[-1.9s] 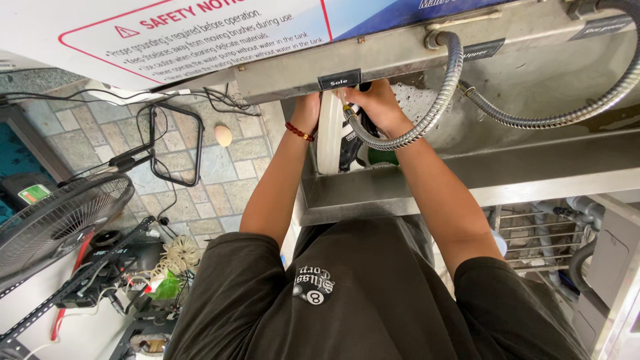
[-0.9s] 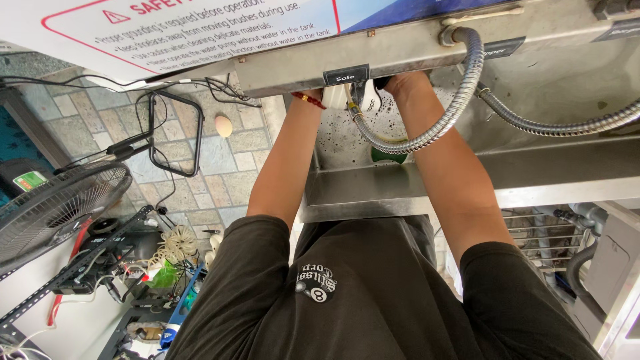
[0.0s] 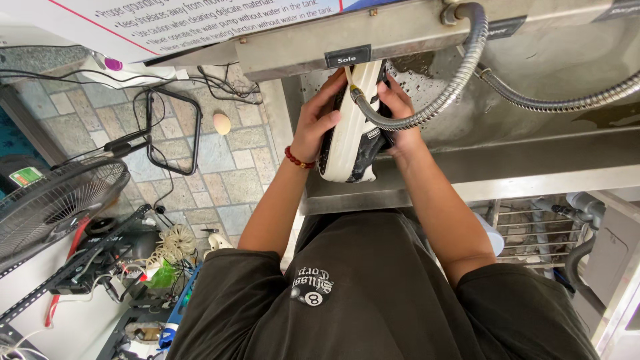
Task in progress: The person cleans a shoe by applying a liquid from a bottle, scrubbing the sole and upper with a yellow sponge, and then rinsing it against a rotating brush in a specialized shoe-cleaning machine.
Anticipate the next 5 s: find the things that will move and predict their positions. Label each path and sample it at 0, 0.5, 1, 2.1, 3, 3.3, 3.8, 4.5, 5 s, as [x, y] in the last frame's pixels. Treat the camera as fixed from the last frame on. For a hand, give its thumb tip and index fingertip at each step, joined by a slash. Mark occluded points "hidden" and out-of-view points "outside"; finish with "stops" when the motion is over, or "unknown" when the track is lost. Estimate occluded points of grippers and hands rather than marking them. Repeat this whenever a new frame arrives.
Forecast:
black sneaker with white stripes: [356, 125] [358, 87] [358, 88] [369, 110] [373, 130] [381, 127] [397, 139] [545, 131] [498, 136]
flexible metal hose: [572, 105] [572, 105] [572, 105] [572, 105] [572, 105] [572, 105] [604, 86] outside [567, 71]
left hand: [337, 114]/[344, 76] [349, 98]/[332, 69] [331, 85]/[325, 68] [332, 61]/[348, 65] [353, 95]/[347, 57] [361, 86]/[372, 60] [378, 118]/[367, 77] [523, 107]/[493, 70] [459, 117]/[436, 99]
right hand: [382, 85]/[369, 70] [386, 48]/[366, 49] [389, 49]/[375, 44] [391, 67]/[377, 63] [385, 118]/[398, 70] [390, 137]/[409, 83] [484, 99]/[491, 86] outside [510, 107]/[500, 99]

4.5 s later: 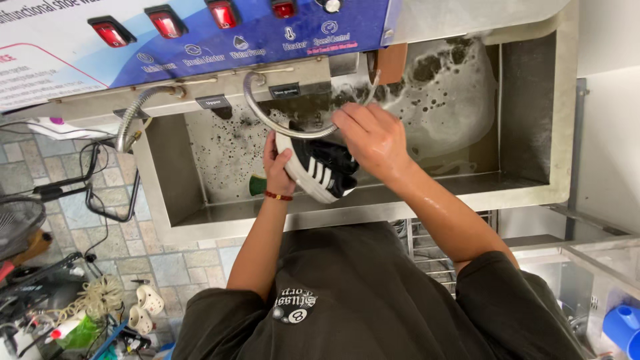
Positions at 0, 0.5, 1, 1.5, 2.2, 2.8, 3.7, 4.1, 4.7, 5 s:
black sneaker with white stripes: [317, 168] [307, 174] [284, 177] [297, 179] [298, 154] [397, 123] [399, 110] [397, 105] [394, 108] [397, 96]
flexible metal hose: [295, 133] [247, 122] [239, 113] [239, 118] [231, 100] stops
left hand: [288, 150]/[276, 126] [268, 159]/[257, 146] [246, 162]/[238, 145] [263, 147]/[262, 128] [286, 127]/[284, 108] [374, 89]/[378, 86] [372, 90]/[380, 86] [374, 87]/[379, 83] [377, 106]/[373, 84] [373, 92]/[382, 79]
right hand: [345, 122]/[335, 114] [259, 147]/[248, 141] [226, 139]/[215, 134] [218, 128]/[210, 122] [297, 150]/[304, 135] [405, 149]/[423, 132] [405, 96]/[400, 91] [402, 89]/[400, 90] [401, 114]/[402, 105] [398, 116]/[410, 92]

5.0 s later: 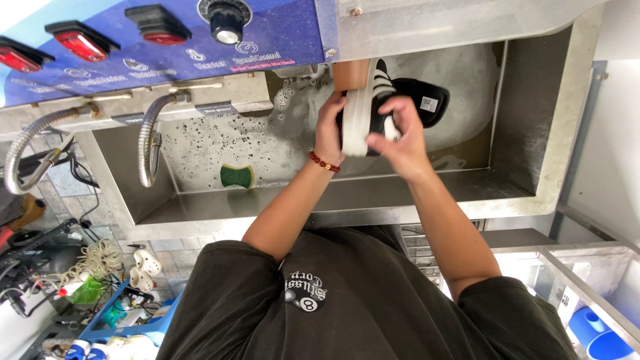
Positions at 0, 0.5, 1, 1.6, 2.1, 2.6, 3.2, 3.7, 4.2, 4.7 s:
black sneaker with white stripes: [370, 110] [368, 111] [374, 105] [367, 125] [368, 138] [363, 138] [367, 119] stops
left hand: [343, 102]/[356, 82] [337, 96]/[348, 77] [341, 93]/[345, 75] [367, 121]/[350, 84] [364, 101]/[350, 86] [353, 99]/[347, 75] [337, 95]/[345, 70] [332, 84]/[339, 63] [337, 98]/[351, 76] [336, 105]/[338, 77]
right hand: [366, 138]/[382, 110] [372, 100]/[386, 86] [379, 82]/[389, 76] [378, 96]/[381, 72] [377, 100]/[396, 55] [374, 113]/[392, 68] [382, 85]/[394, 47] [369, 108]/[388, 57] [374, 113]/[398, 63] [378, 104]/[400, 56]

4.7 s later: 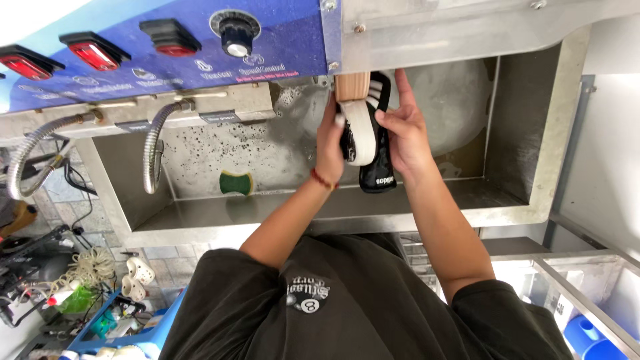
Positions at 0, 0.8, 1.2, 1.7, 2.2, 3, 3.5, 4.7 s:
black sneaker with white stripes: [367, 130] [368, 130] [368, 130] [368, 129] [368, 128] [363, 139] [366, 151] [365, 153]
left hand: [337, 116]/[339, 89] [363, 112]/[355, 98] [373, 118]/[358, 99] [372, 113]/[359, 96] [362, 107]/[348, 89] [362, 115]/[351, 89] [360, 108]/[356, 92] [338, 104]/[348, 88]
right hand: [377, 115]/[398, 70] [369, 106]/[382, 75] [371, 100]/[382, 73] [370, 102]/[378, 80] [368, 112]/[362, 88] [373, 108]/[363, 95] [390, 152]/[394, 121] [370, 163]/[372, 156]

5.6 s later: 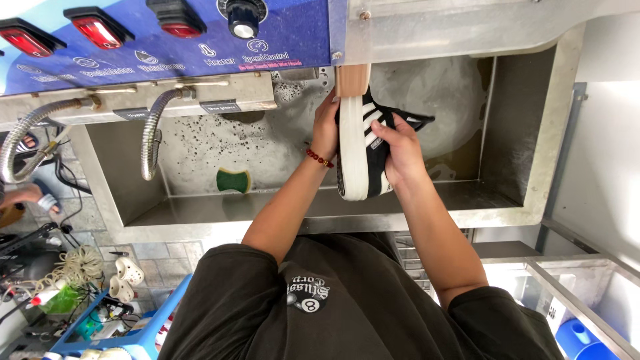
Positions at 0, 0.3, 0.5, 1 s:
black sneaker with white stripes: [363, 143] [366, 134] [363, 115] [363, 119]
left hand: [336, 100]/[345, 84] [342, 110]/[347, 89] [338, 113]/[341, 90] [332, 116]/[343, 93]
right hand: [374, 122]/[374, 112] [380, 98]/[381, 91] [381, 82]/[382, 73] [364, 138]/[366, 102]

